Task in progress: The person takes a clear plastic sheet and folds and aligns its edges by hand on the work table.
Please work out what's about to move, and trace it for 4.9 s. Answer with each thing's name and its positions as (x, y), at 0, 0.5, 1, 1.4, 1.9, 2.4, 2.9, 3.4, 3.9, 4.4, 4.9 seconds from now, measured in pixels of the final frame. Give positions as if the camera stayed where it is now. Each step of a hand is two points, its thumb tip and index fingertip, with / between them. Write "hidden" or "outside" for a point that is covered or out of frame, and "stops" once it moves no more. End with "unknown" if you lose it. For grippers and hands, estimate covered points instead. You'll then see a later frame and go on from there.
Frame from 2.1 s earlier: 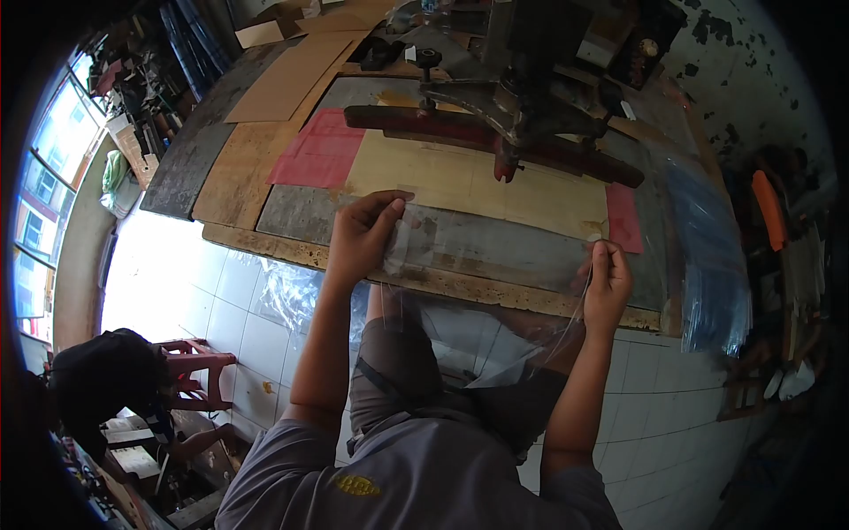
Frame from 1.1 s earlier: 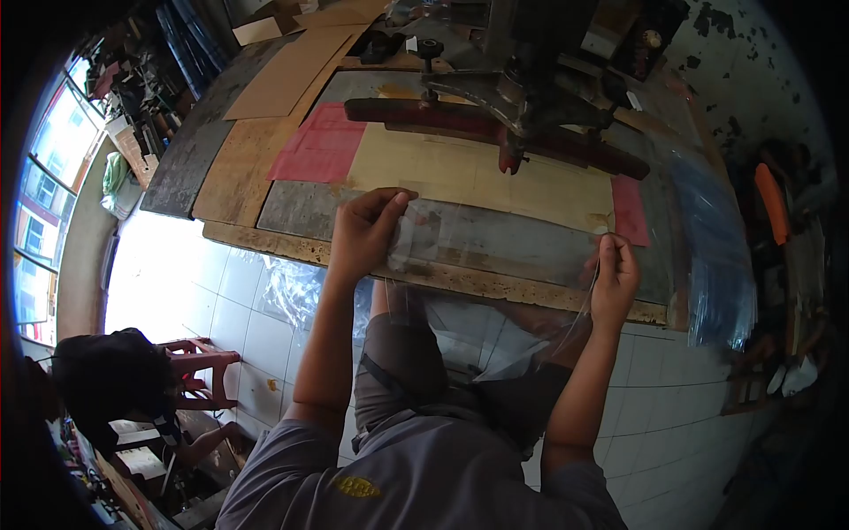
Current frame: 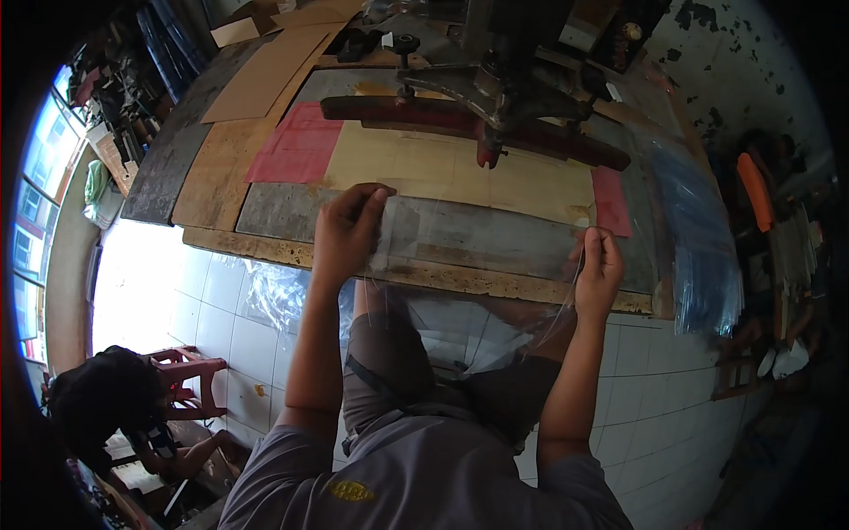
clear plastic sheet: (475, 281) (476, 282) (475, 281) (474, 281) (475, 283) (469, 282) (474, 286) (475, 256) (475, 244) (481, 229) (484, 224)
left hand: (382, 193)/(388, 197) (382, 195)/(388, 199) (381, 194)/(386, 197) (381, 195)/(387, 199) (383, 196)/(388, 199) (380, 197)/(386, 198) (385, 190)/(389, 192) (390, 154)/(392, 152) (388, 166)/(393, 159) (398, 151)/(402, 144) (399, 151)/(403, 142)
right hand: (594, 231)/(578, 238) (592, 232)/(582, 228) (586, 233)/(582, 231) (592, 234)/(583, 231) (597, 233)/(584, 234) (595, 231)/(581, 233) (586, 214)/(579, 222) (557, 183)/(562, 182) (564, 190)/(560, 183) (567, 179)/(562, 171) (569, 180)/(563, 169)

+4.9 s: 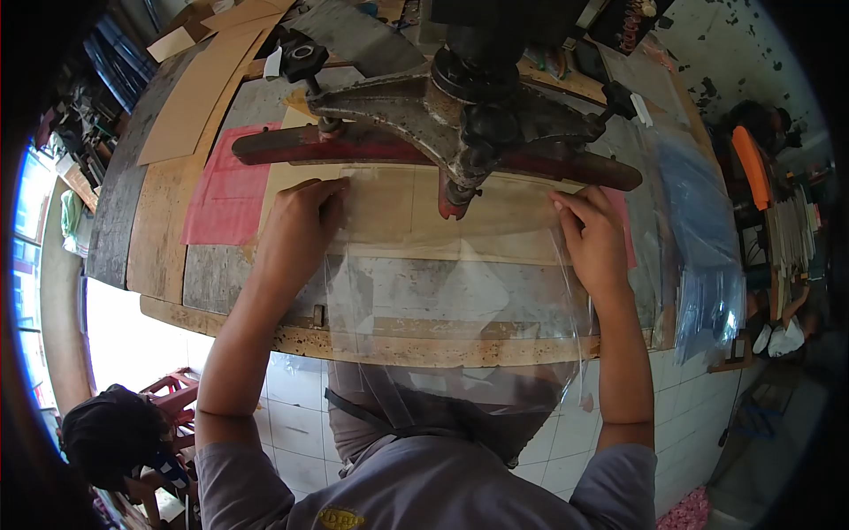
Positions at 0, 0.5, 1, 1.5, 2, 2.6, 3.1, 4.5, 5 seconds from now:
clear plastic sheet: (454, 285) (457, 285) (458, 291) (458, 293) (459, 292) (460, 291) (457, 290) (466, 264) (466, 264)
left hand: (337, 197)/(341, 181) (336, 191)/(343, 177) (337, 195)/(342, 182) (332, 201)/(340, 182) (333, 199)/(341, 182) (334, 198)/(343, 180) (336, 199)/(341, 182) (277, 355)/(255, 330) (299, 317)/(256, 333)
right hand: (565, 210)/(557, 195) (567, 204)/(561, 190) (565, 205)/(558, 191) (563, 205)/(556, 191) (565, 205)/(559, 189) (569, 206)/(560, 188) (567, 201)/(560, 187) (603, 362)/(624, 332) (583, 349)/(626, 337)

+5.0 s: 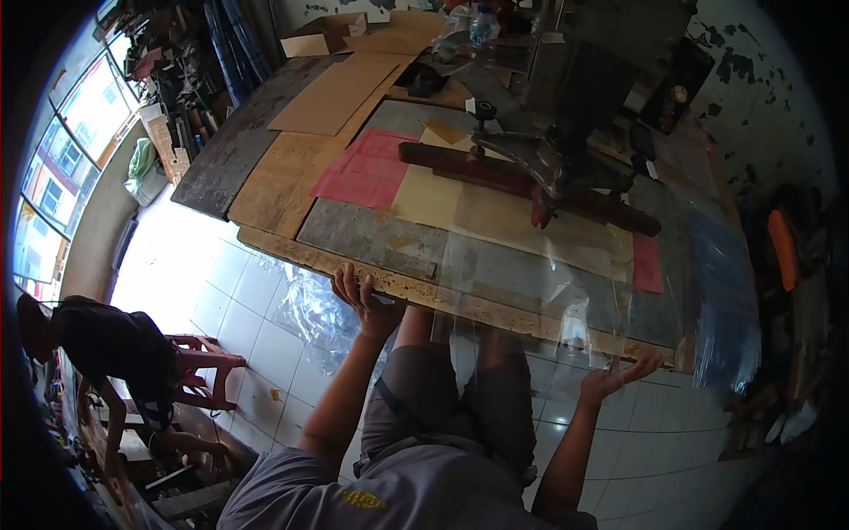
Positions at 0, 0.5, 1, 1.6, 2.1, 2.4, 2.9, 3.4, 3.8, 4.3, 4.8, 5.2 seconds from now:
right hand: (614, 356)/(649, 351) (599, 341)/(647, 352) stops

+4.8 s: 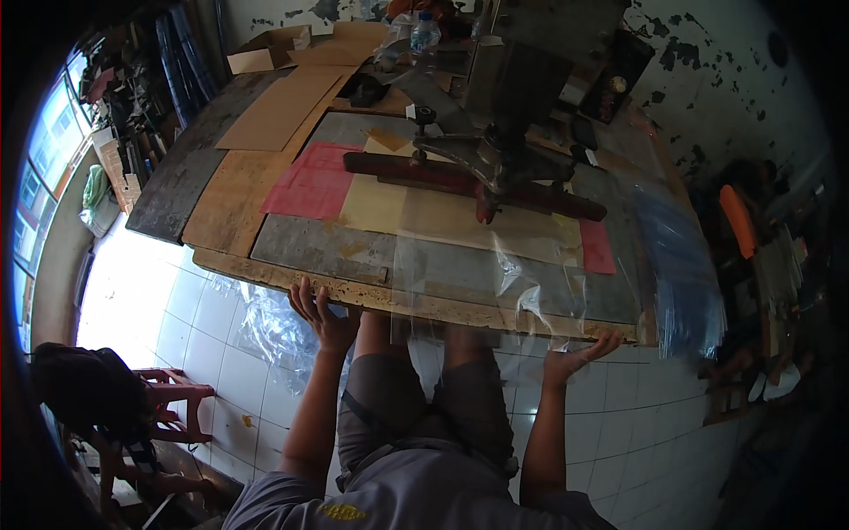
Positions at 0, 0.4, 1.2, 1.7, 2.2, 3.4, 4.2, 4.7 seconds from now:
clear plastic sheet: (487, 274) (487, 274) (490, 270) (492, 287) (490, 319) (470, 296) stops
left hand: (351, 295)/(324, 287) (349, 297)/(323, 286) (345, 301)/(323, 290) (330, 296)/(321, 276) (426, 278)/(421, 248) (394, 261)/(399, 259) (392, 257)/(397, 251) (392, 253)/(394, 239)
right hand: (563, 331)/(606, 329) (569, 333)/(607, 329) (577, 258)/(577, 258) (591, 289)/(589, 289) (602, 320)/(597, 318) (578, 293)/(574, 294) (584, 298)/(580, 297) (583, 303)/(581, 302)

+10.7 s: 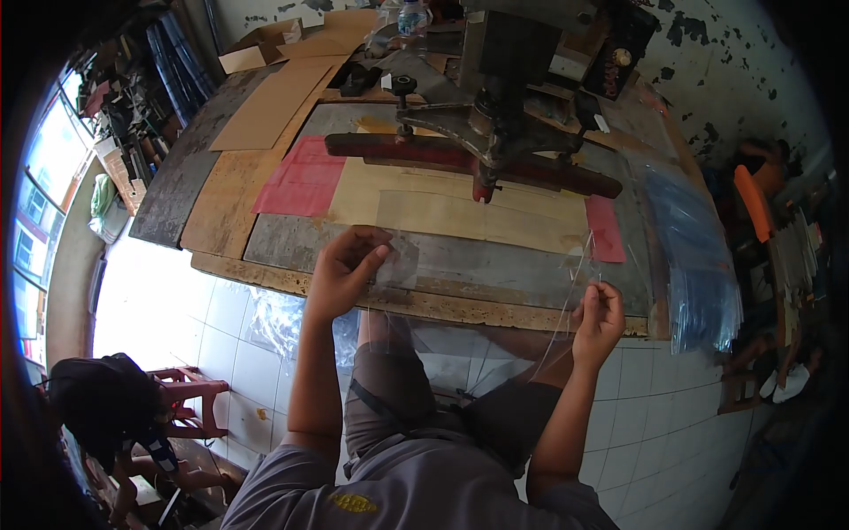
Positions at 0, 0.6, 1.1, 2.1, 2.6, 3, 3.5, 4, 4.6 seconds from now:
clear plastic sheet: (472, 285) (465, 279) (460, 281) (456, 285) stops
left hand: (384, 250)/(384, 239) (370, 232)/(373, 229) (362, 224)/(367, 221) (363, 226)/(367, 222) (361, 225)/(366, 221) (361, 225)/(365, 220) (441, 288)/(436, 261) (503, 328)/(504, 312) (504, 333)/(502, 317)
right hand: (591, 290)/(591, 285) (596, 294)/(601, 283) (596, 344)/(628, 324) (581, 357)/(622, 330) (581, 348)/(618, 328) (578, 348)/(613, 325) (524, 311)/(547, 287) (519, 318)/(548, 301) (517, 321)/(545, 303)

